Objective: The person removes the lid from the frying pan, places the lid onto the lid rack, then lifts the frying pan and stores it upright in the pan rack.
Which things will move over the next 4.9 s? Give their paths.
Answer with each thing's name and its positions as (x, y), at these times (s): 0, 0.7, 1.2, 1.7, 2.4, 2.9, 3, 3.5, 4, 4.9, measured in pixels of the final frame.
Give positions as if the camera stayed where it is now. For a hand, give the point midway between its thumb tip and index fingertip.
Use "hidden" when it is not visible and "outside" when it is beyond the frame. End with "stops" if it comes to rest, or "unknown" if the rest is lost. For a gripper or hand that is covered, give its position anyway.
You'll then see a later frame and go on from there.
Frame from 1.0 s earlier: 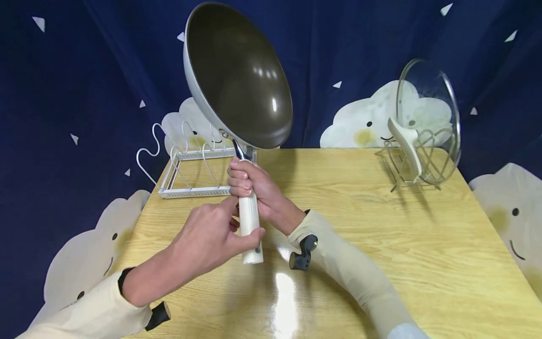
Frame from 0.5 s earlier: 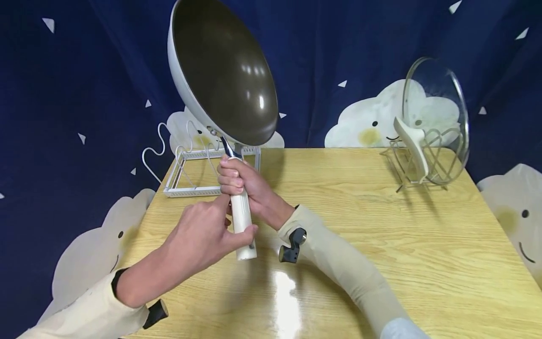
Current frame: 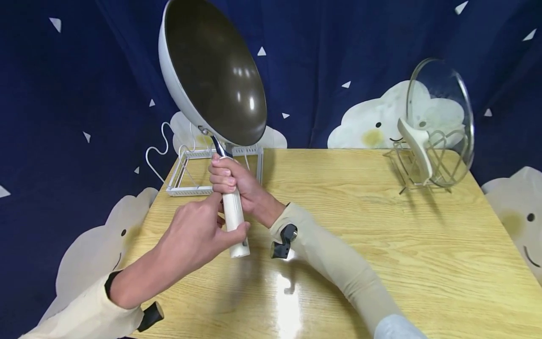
white frying pan: (213, 82) (204, 77) (203, 80) (204, 84) (208, 97) (214, 102) (216, 103) (219, 107) (221, 110) (225, 117)
left hand: (239, 219) (231, 218) (231, 218) (231, 219) (230, 224) (232, 225) (234, 225) (239, 227) (247, 223) (250, 228)
right hand: (220, 161) (212, 162) (211, 164) (212, 166) (214, 172) (217, 174) (218, 174) (221, 175) (226, 177) (231, 182)

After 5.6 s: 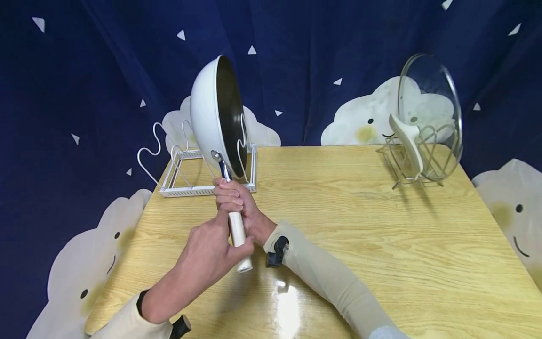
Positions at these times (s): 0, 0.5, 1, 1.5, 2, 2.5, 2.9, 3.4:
white frying pan: (218, 123) (220, 126) (221, 129) (222, 131) (224, 134) stops
left hand: (246, 227) (247, 228) (249, 231) (250, 231) (252, 232) stops
right hand: (228, 185) (229, 187) (231, 190) (232, 191) (234, 192) (235, 194) stops

